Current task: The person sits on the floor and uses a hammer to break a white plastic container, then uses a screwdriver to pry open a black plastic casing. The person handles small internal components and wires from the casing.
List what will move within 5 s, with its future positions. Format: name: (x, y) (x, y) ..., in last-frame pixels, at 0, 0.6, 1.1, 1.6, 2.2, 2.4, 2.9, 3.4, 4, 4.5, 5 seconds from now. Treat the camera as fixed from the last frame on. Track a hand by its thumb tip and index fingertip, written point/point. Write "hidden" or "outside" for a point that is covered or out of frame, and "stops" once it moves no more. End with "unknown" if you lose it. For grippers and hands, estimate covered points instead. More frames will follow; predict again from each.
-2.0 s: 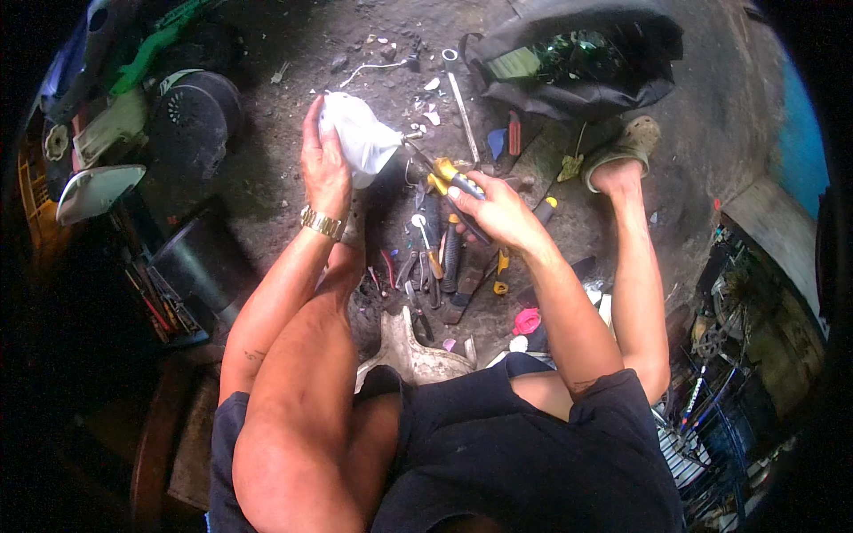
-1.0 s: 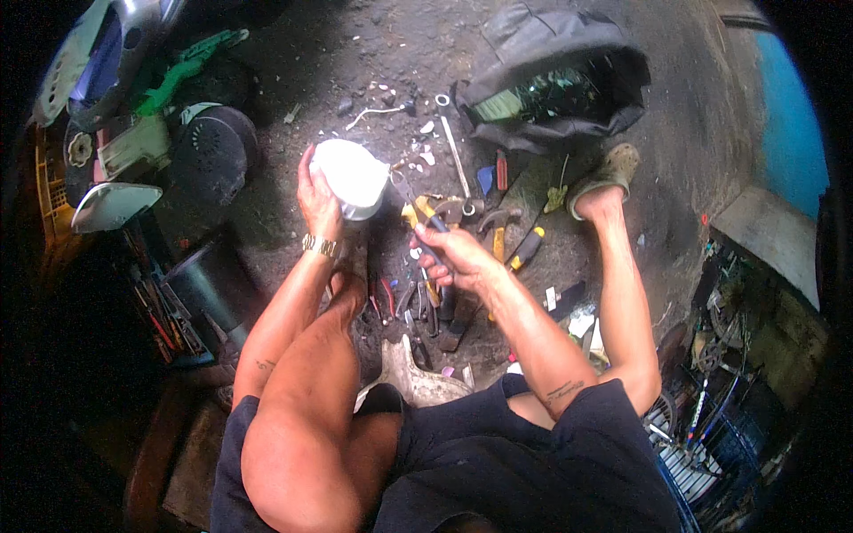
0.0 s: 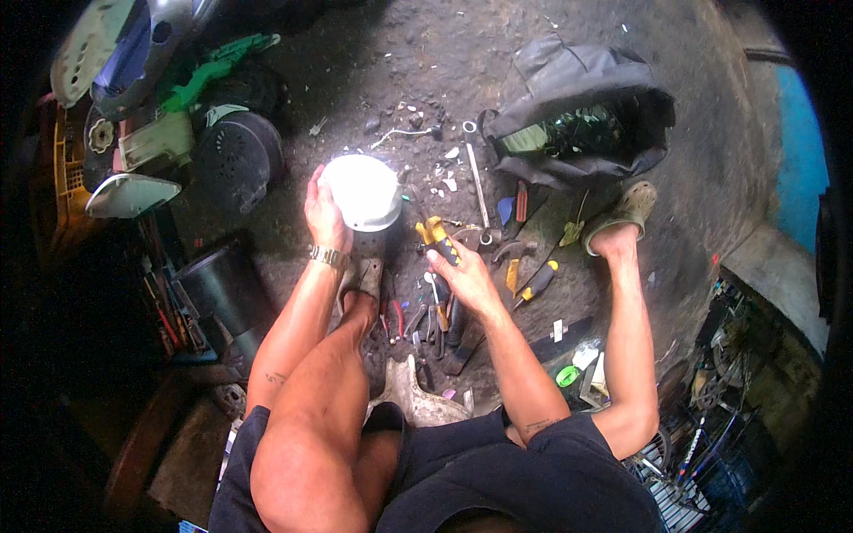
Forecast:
white round plastic housing: (361, 192) (363, 195) (363, 202) (394, 167) (397, 158) (398, 158) (389, 203) stops
pliers with yellow and dark handles: (433, 235) (440, 237) (424, 283) (413, 297) (406, 300) stops
brown-handled screwdriver: (440, 309) (440, 309) hidden hidden (438, 317) (447, 282) (445, 234) (423, 165) (393, 171) (393, 154) (396, 149)
left hand: (324, 178)/(324, 165) (323, 183)/(325, 171) (327, 195)/(323, 185) (377, 143)/(378, 125) (405, 191)/(402, 153) (408, 193)/(401, 157) (400, 221)/(365, 186) (387, 167)/(393, 145) (405, 186)/(395, 171) (408, 177)/(398, 158) (411, 175)/(399, 155)
right hand: (428, 253)/(434, 235) (434, 257)/(438, 245) (426, 312)/(441, 273) (408, 336)/(431, 294) (441, 325)/(453, 314) (455, 303)/(462, 287) (449, 246)/(455, 226) (465, 193)/(481, 169) (460, 293)/(474, 281) stops

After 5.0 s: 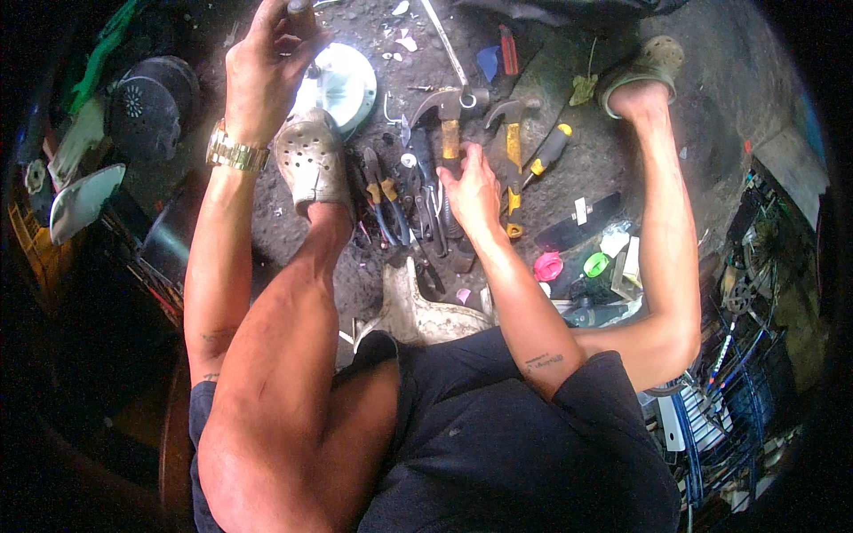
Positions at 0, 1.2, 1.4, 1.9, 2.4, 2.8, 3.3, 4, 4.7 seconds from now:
brown-handled screwdriver: (301, 16) (311, 16) (317, 19) (203, 35) (234, 108) stops
claw hammer with yellow-tipped handle: (513, 153) (477, 100) (718, 133) (529, 68) (469, 168) (446, 144) outside (482, 108) (431, 74)
left hand: (327, 37)/(305, 20) (332, 35)/(311, 18) (336, 36)/(318, 19) (232, 34)/(213, 21) (354, 116)/(284, 77) (360, 108)/(320, 55) (356, 107)/(326, 48) (302, 73)/(305, 76) (302, 76)/(296, 82)
right hand: (445, 171)/(466, 148) (473, 120)/(479, 84) (476, 121)/(470, 25) (507, 84)/(517, 73) (460, 188)/(474, 169) (418, 177)/(434, 112) (450, 8)/outside (458, 125)/(462, 117) (403, 92)/(415, 78)

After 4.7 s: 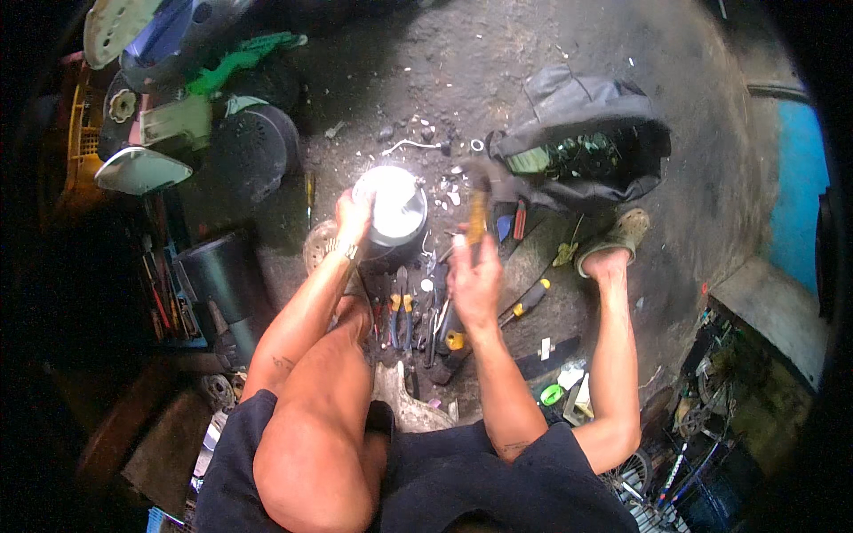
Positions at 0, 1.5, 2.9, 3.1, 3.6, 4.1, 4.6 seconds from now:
white round plastic housing: (389, 205) (411, 173) (440, 297) (443, 300) (463, 322) (431, 222) (442, 167)
claw hammer with yellow-tipped handle: (476, 233) (662, 350) (490, 280) stops
left hand: (371, 190)/(361, 191) (363, 141)/(376, 157) (438, 350)/(422, 323) (441, 350)/(424, 325) (438, 308)/(416, 302) (386, 182)/(430, 188) (409, 172)/(405, 142)
right hand: (458, 241)/(463, 232) (642, 366)/(636, 319) (472, 300)/(458, 283) (477, 305)/(459, 284) (486, 307)/(463, 290) (471, 205)/(460, 177) (423, 193)/(443, 185)

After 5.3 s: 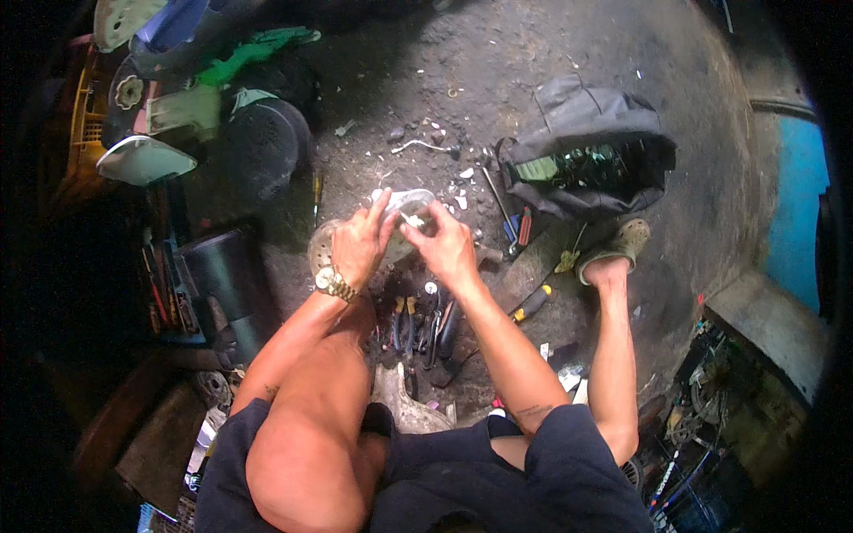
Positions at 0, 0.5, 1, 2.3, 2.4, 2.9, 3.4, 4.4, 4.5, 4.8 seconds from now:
white round plastic housing: (407, 209) (371, 183) (373, 177) (373, 176) (370, 179) (422, 206) (409, 197) (402, 180) stops
pliers with yellow and dark handles: (404, 310) (404, 310) (404, 310) (400, 358) stops
long black and yellow screwdriver: (533, 302) (533, 302) (533, 302) (533, 302) (533, 302) (530, 302) (625, 301) (674, 434) (656, 419) (653, 387)
left hand: (394, 218)/(387, 190) (370, 223)/(391, 196) (330, 175)/(331, 157) (336, 160)/(349, 162) (333, 160)/(348, 165) (431, 230)/(413, 218) (365, 174)/(383, 179) (351, 159)/(375, 172) stops
right hand: (404, 224)/(421, 211) (507, 281)/(524, 267) (435, 319)/(442, 301) (416, 360)/(418, 344) (493, 324)/(506, 320) (526, 305)/(545, 302) (608, 291)/(618, 278) (593, 371)/(647, 337) (570, 350)/(621, 318) (604, 378)/(645, 324)

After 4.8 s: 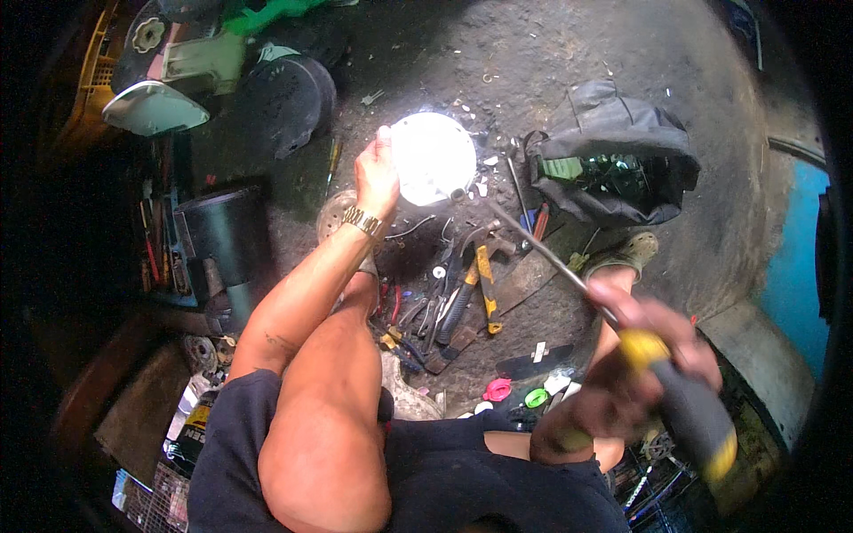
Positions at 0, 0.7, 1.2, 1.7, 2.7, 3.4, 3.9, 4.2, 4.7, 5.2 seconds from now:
white round plastic housing: (432, 159) (439, 159) (450, 162) (442, 159) (431, 211) (409, 195) (398, 206) (377, 200) (426, 170) (422, 176)
long black and yellow screwdriver: (684, 404) (578, 256) (594, 261) (638, 288) (526, 271) (545, 271) stops
left hand: (383, 130)/(405, 147) (394, 134)/(411, 154) (400, 120)/(415, 145) (403, 120)/(413, 138) (417, 263)/(425, 249) (366, 167)/(394, 169) (357, 183)/(390, 183) (366, 199)/(375, 220) (385, 195)/(380, 217) (407, 179)/(395, 155)
right hand: (642, 391)/(685, 344) (573, 278)/(576, 247) (574, 264)/(585, 229) (577, 266)/(597, 239) (514, 301)/(517, 300) (470, 259)/(475, 244) (451, 250)/(464, 228) (435, 263)/(470, 205) (469, 195)/(476, 180) (467, 256)/(478, 237)

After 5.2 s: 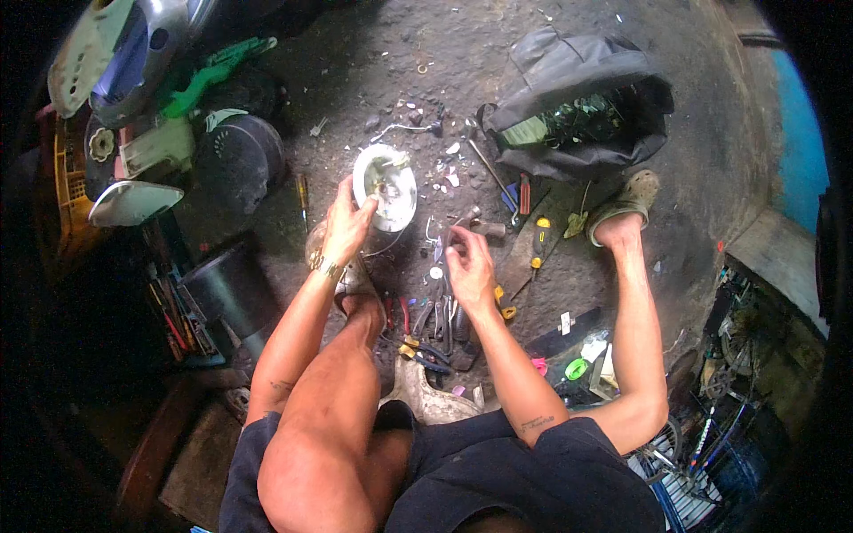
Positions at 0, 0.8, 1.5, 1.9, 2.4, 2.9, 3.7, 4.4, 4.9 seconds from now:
white round plastic housing: (385, 188) (375, 200) (371, 144) (377, 148) (385, 155) (393, 177) (391, 189) (301, 260) (403, 225)
claw hammer with yellow-tipped handle: (486, 273) (480, 264) (478, 266) (476, 264) (472, 253) (496, 213) (455, 229) (526, 250) (526, 250)
left hand: (372, 196)/(355, 176) (347, 206)/(341, 190) (362, 206)/(355, 174) (391, 162)/(345, 121) (359, 138)/(360, 144) (361, 154)/(369, 174) (353, 159)/(368, 171) (316, 207)/(335, 235) (354, 231)/(355, 218)
right hand: (454, 251)/(459, 229) (484, 289)/(497, 267) (479, 292)/(492, 275) (479, 292)/(492, 274) (465, 277)/(471, 271) (474, 249)/(468, 244) (449, 261)/(456, 263) (440, 273)/(454, 224) (400, 234)/(409, 231)

